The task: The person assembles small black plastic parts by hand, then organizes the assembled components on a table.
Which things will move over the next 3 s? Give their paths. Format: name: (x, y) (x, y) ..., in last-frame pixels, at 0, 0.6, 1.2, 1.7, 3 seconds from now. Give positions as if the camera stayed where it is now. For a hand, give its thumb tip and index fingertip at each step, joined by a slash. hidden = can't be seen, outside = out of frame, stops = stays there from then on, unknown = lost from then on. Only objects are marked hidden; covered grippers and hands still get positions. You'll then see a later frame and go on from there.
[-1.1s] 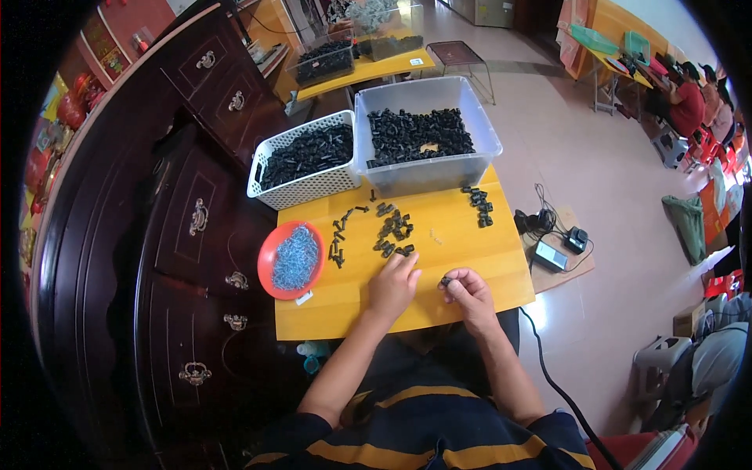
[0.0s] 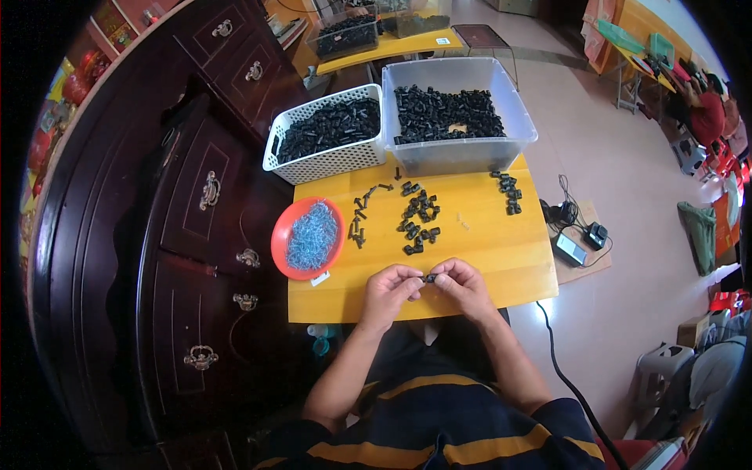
small black plastic part: (429, 278) (427, 284) (431, 271) (420, 268) (407, 251)
left hand: (417, 281)/(420, 275) (420, 286)/(421, 282) (430, 282)/(428, 258) (426, 277)/(421, 257) (409, 258)/(404, 242)
right hand: (438, 278)/(435, 274) (432, 287)/(431, 283) (434, 275)/(429, 272) (451, 268)/(444, 265) (452, 311)/(452, 314)

